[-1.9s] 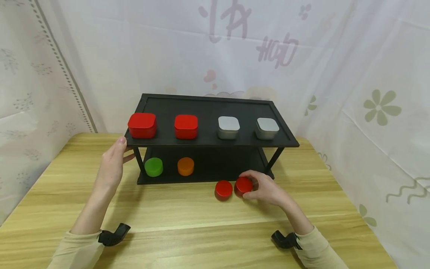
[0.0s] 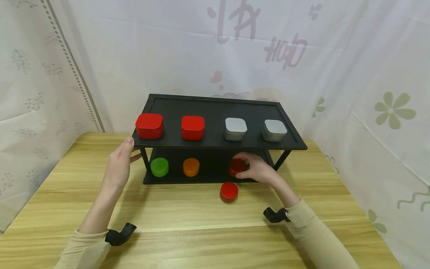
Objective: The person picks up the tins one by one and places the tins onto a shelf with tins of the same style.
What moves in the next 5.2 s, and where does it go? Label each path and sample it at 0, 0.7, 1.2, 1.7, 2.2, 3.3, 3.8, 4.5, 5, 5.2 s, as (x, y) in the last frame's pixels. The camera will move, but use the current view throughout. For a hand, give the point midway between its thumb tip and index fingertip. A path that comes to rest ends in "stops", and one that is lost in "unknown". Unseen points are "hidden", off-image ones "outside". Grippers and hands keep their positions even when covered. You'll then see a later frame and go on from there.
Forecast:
right hand: (230, 168) (226, 165) (224, 166) (223, 166) (223, 166) (228, 164) (231, 165) (233, 174) (232, 178) (230, 180)

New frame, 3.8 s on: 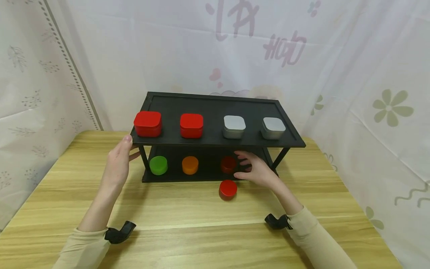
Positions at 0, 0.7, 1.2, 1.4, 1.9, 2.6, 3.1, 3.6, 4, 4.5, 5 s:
right hand: (230, 163) (232, 172) (231, 176) (229, 178) (225, 183) (222, 189) stops

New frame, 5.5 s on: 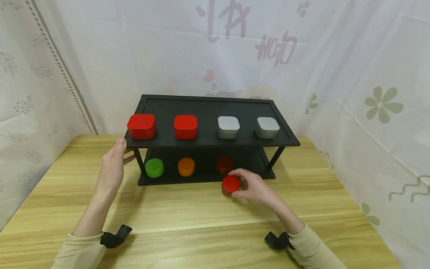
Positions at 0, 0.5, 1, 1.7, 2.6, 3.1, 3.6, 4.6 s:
round red tin: (230, 185) (235, 182) (240, 178) (246, 174) (252, 166) stops
right hand: (225, 187) (230, 183) (234, 179) (240, 174) (246, 166) (248, 164) stops

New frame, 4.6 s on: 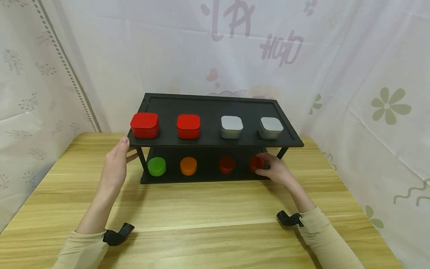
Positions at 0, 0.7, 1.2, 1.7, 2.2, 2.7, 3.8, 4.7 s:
left hand: (124, 137) (124, 136) (124, 136) (124, 137) (123, 137) (121, 136) (112, 128) (108, 125)
right hand: (252, 164) (254, 164) (263, 167) (278, 168) (286, 160) (294, 152) (299, 132) (296, 127)

